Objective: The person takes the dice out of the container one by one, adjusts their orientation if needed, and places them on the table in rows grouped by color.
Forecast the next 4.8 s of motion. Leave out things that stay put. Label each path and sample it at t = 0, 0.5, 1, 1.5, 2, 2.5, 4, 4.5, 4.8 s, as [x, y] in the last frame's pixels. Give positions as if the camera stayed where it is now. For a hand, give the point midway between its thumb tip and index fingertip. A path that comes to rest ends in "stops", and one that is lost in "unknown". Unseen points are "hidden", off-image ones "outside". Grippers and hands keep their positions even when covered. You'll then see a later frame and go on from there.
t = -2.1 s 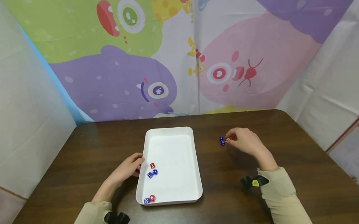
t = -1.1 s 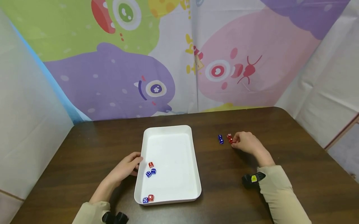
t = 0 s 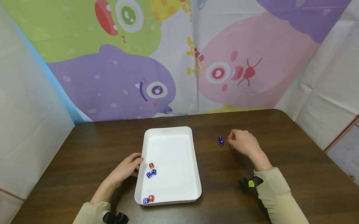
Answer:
red die: [151, 198] [151, 198] [151, 198] [151, 198] [151, 198] [151, 198] [163, 185] [160, 190] [163, 190]
right hand: [225, 139] [206, 147] [194, 152] [180, 164] [164, 179] [152, 190] [159, 184] [165, 179] [161, 186]

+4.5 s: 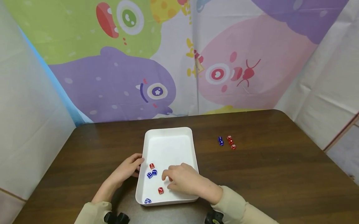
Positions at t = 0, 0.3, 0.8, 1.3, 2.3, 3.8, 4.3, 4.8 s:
red die: [161, 190] [163, 190] [164, 189] [176, 175] [211, 147] [235, 150] stops
right hand: [165, 179] [161, 186] [163, 186] [173, 173] [207, 147] [232, 147] stops

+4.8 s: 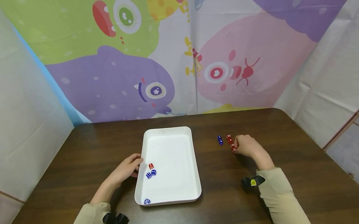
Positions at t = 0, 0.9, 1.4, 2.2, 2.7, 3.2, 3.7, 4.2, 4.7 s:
blue die: [147, 202] [147, 202] [147, 202] [147, 202] [147, 201] [153, 202] [159, 196] [170, 175] [186, 156]
right hand: [232, 147] [198, 156] [174, 171] [149, 198] [148, 203] [151, 205] [153, 198] [166, 175] [181, 157]

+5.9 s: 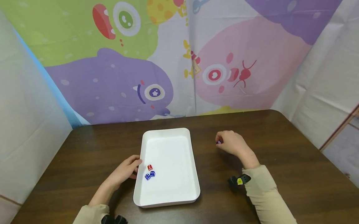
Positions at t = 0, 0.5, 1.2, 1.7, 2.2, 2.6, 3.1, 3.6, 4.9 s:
blue die: [152, 174] [152, 174] [152, 174] [152, 174] [152, 174] [152, 174] [154, 175] [165, 176] [211, 148]
right hand: [214, 142] [217, 146] [213, 144] [190, 150] [177, 157] [163, 169] [155, 174] [164, 175] [207, 147]

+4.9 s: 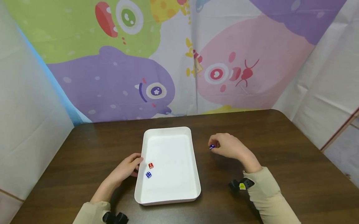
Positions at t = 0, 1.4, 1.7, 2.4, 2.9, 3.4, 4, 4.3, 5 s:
blue die: [212, 147] [223, 149] stops
right hand: [208, 146] [221, 149] [219, 147] [178, 152] [156, 165] [149, 176] [151, 181] [149, 176] [154, 175]

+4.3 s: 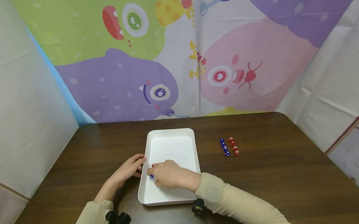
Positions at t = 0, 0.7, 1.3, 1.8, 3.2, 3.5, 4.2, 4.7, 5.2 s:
blue die: [151, 176] [158, 179] [172, 169] [194, 158] [228, 156] [228, 157] [229, 160] stops
right hand: [153, 176] [158, 176] [170, 168] [189, 157] [226, 155] [227, 156] [209, 146] [181, 144] [161, 152]

